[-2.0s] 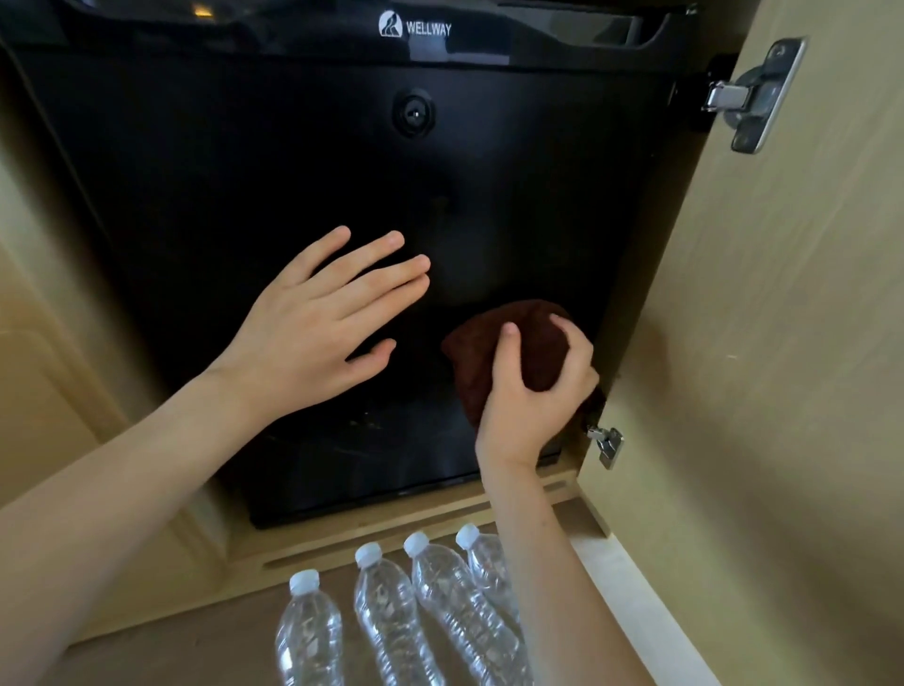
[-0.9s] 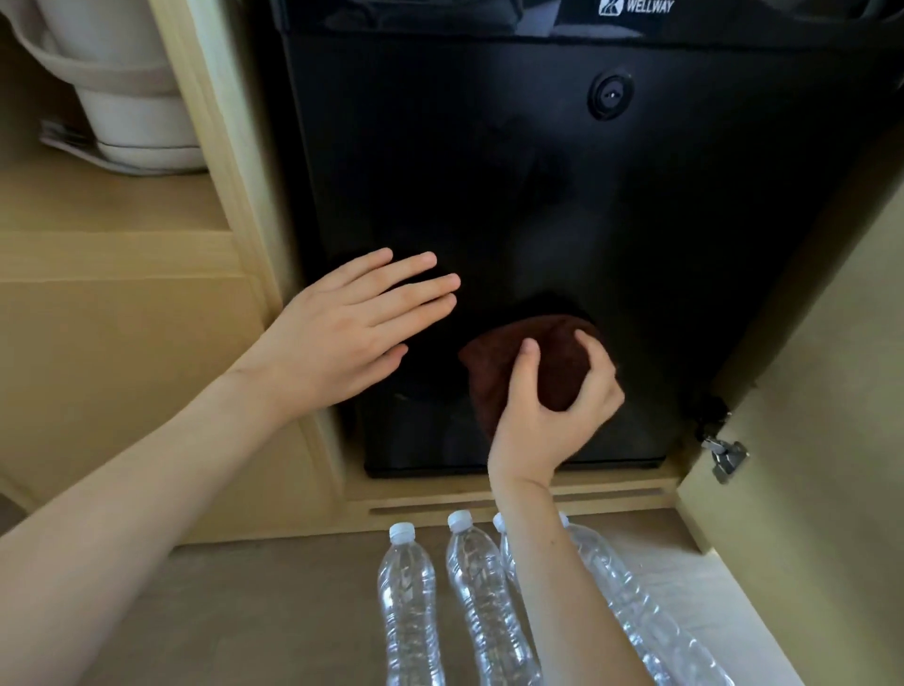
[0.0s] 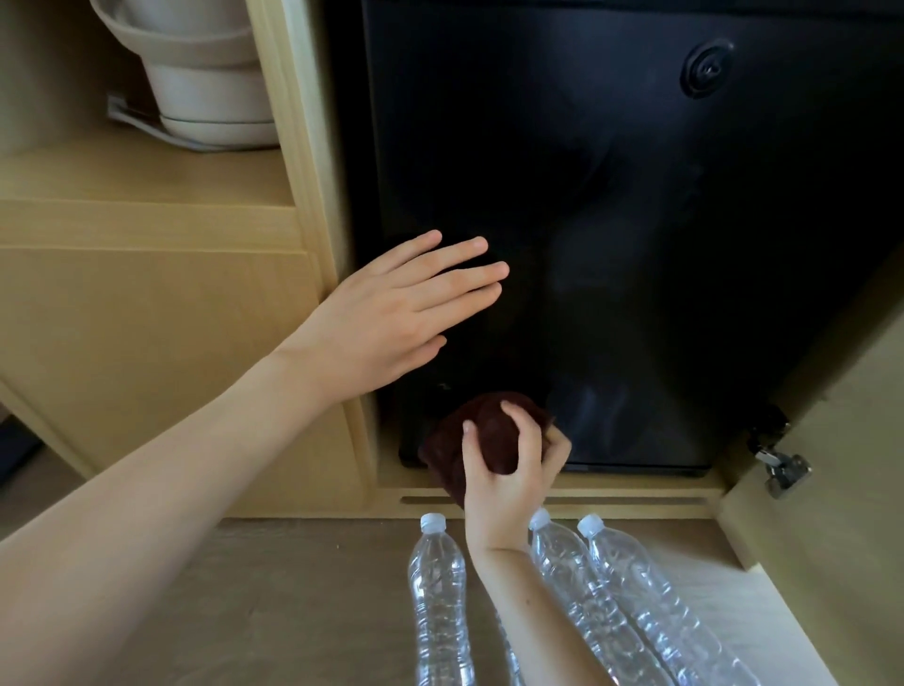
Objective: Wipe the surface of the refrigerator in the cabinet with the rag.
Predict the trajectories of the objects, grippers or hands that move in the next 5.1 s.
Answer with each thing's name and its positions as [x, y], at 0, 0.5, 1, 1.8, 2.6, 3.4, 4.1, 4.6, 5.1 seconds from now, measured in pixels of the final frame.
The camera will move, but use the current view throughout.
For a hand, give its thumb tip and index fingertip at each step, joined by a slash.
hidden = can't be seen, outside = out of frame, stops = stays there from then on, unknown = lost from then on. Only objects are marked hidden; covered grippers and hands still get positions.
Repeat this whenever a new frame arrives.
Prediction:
dark brown rag: [480, 441] [441, 430] [454, 447] [524, 425] [689, 408] [620, 344] [580, 315] [570, 356] [559, 327]
left hand: [438, 323]/[489, 269] [422, 316]/[471, 257] [436, 317]/[488, 259] [481, 332]/[543, 268] [559, 347]/[621, 288] [511, 322]/[547, 248] [487, 280]/[507, 208] [453, 275]/[476, 203] [426, 257]/[454, 182]
right hand: [464, 424]/[497, 404] [421, 413]/[456, 396] [431, 444]/[455, 421] [498, 422]/[523, 393] [668, 391]/[716, 372] [595, 330]/[647, 301] [553, 303]/[610, 272] [547, 333]/[600, 314] [536, 307]/[584, 285]

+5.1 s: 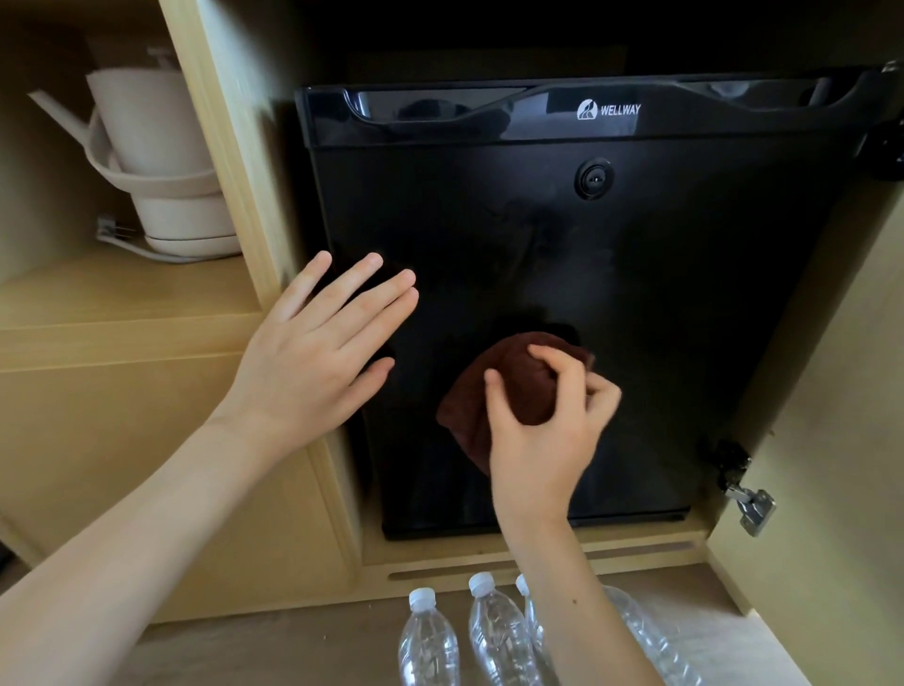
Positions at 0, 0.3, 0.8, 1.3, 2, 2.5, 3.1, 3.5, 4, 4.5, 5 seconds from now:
dark brown rag: [511, 393] [546, 434] [454, 350] [550, 505] [601, 501] [644, 471] [674, 479] [666, 522] [590, 528] [453, 542] [414, 529]
left hand: [385, 341]/[403, 277] [383, 340]/[392, 274] [373, 339]/[384, 275] [391, 347]/[417, 291] [481, 381]/[521, 330] [507, 388]/[549, 336] [536, 398]/[563, 343] [535, 397]/[561, 340] [505, 409]/[540, 353] [459, 426]/[487, 373] [444, 430]/[472, 378]
right hand: [490, 376]/[528, 354] [530, 411]/[570, 396] [432, 342]/[464, 307] [549, 471]/[583, 465] [608, 468]/[641, 467] [646, 439]/[680, 434] [672, 449]/[707, 445] [680, 495]/[703, 502] [604, 501]/[628, 503] [460, 512]/[489, 514] [418, 493]/[447, 498]

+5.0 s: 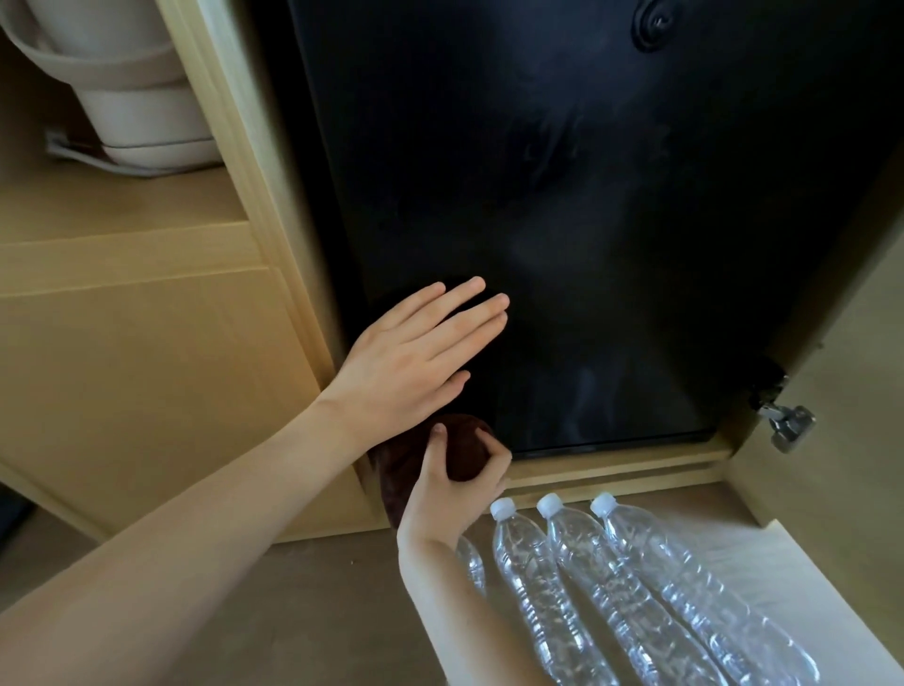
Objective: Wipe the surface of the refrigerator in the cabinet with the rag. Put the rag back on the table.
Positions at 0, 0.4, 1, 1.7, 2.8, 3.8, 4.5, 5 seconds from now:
dark brown rag: [435, 460] [522, 415] [658, 370] [888, 468] hidden hidden hidden hidden
left hand: [463, 357]/[495, 297] [475, 335]/[507, 279] [540, 327]/[543, 291] [551, 662]/[463, 498] unknown
right hand: [437, 424]/[468, 428] [528, 374]/[565, 377] [665, 336]/[707, 319] [775, 433]/[815, 290] unknown

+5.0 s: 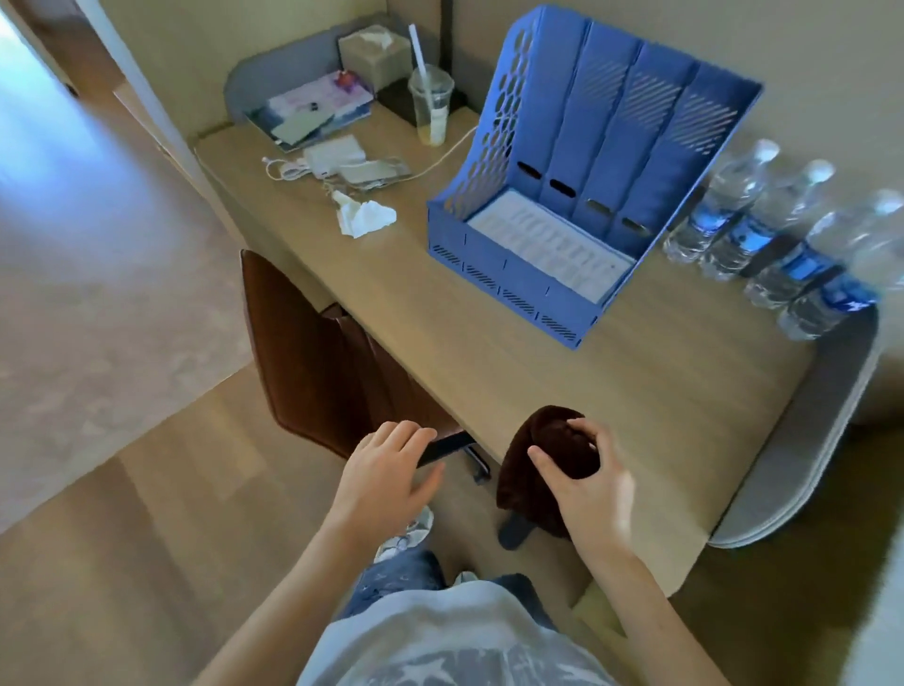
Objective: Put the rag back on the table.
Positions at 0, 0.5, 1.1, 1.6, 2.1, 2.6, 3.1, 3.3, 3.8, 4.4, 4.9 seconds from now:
dark brown rag: [548, 467] [497, 365] [488, 366] [488, 374] [492, 371] [503, 381] [497, 385] [498, 383] [517, 367] [502, 355] [502, 355]
left hand: [438, 463]/[431, 439] [443, 334]/[445, 319] [479, 335]/[480, 329] [497, 334]/[495, 343] [490, 326]/[479, 338] [499, 342]/[482, 344] [486, 348]/[491, 347] [487, 345]/[492, 342] [489, 378]/[507, 349] [483, 363]/[500, 335] [502, 386]/[515, 366]
right hand: [529, 454]/[562, 426] [485, 354]/[519, 340] [497, 353]/[509, 357] [511, 365]/[523, 367] [511, 373]/[520, 385] [542, 367]/[530, 371] [515, 365]/[521, 352] [531, 366]/[528, 364] [492, 386]/[527, 368] [500, 366]/[523, 350] [537, 421]/[558, 419]

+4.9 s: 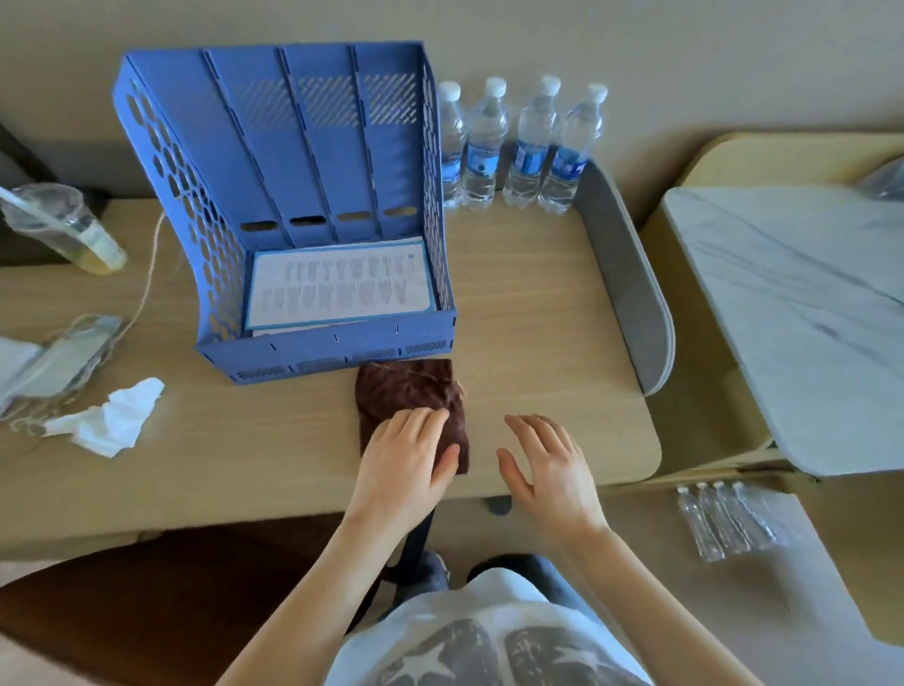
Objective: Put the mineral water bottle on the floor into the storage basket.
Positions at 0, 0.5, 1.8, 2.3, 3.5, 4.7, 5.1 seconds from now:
clear plastic bottle with white cap: [699, 523] [699, 523] [699, 523] [699, 523] [699, 523] [810, 565] outside
clear plastic bottle with white cap: [722, 519] [722, 519] [722, 519] [722, 519] [722, 519] [839, 553] outside
left hand: [450, 448]/[440, 420] [714, 486]/[694, 454] outside outside [730, 549]/[721, 539] [849, 589]/[798, 563] outside
right hand: [505, 449]/[510, 426] [800, 556]/[793, 531] outside outside [757, 537]/[752, 523] [863, 589]/[852, 549] outside

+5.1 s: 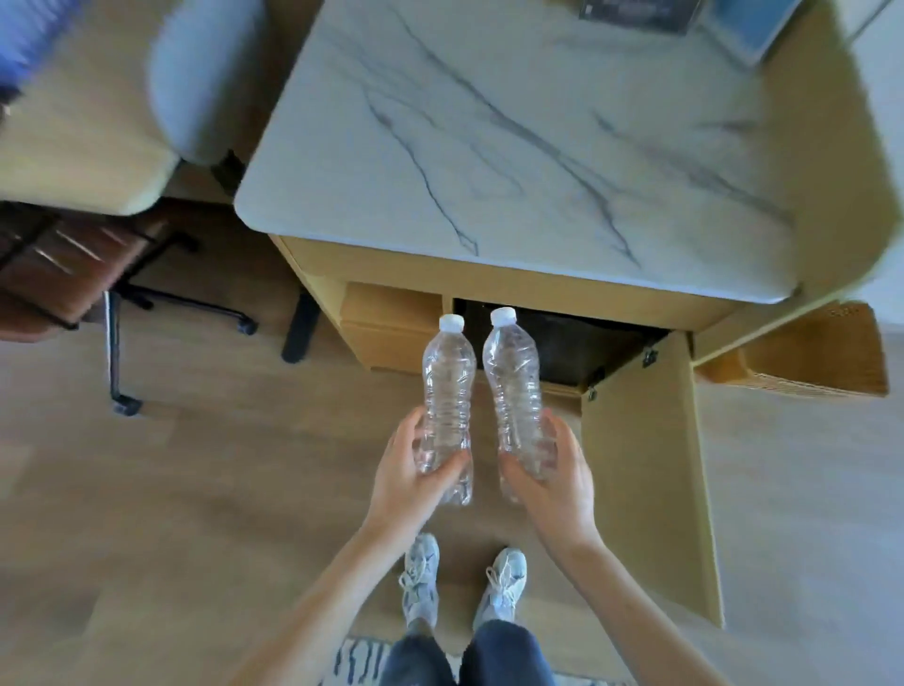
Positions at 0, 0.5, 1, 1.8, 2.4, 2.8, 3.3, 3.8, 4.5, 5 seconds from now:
clear plastic bottle with white cap: [448, 410] [456, 395] outside hidden hidden outside outside outside [866, 310] [757, 334]
clear plastic bottle with white cap: [516, 403] [601, 395] outside hidden hidden outside outside outside [896, 310] [775, 335]
left hand: [469, 451]/[428, 401] [469, 463]/[427, 366] outside unknown
right hand: [502, 456]/[540, 412] [553, 477]/[632, 419] outside unknown

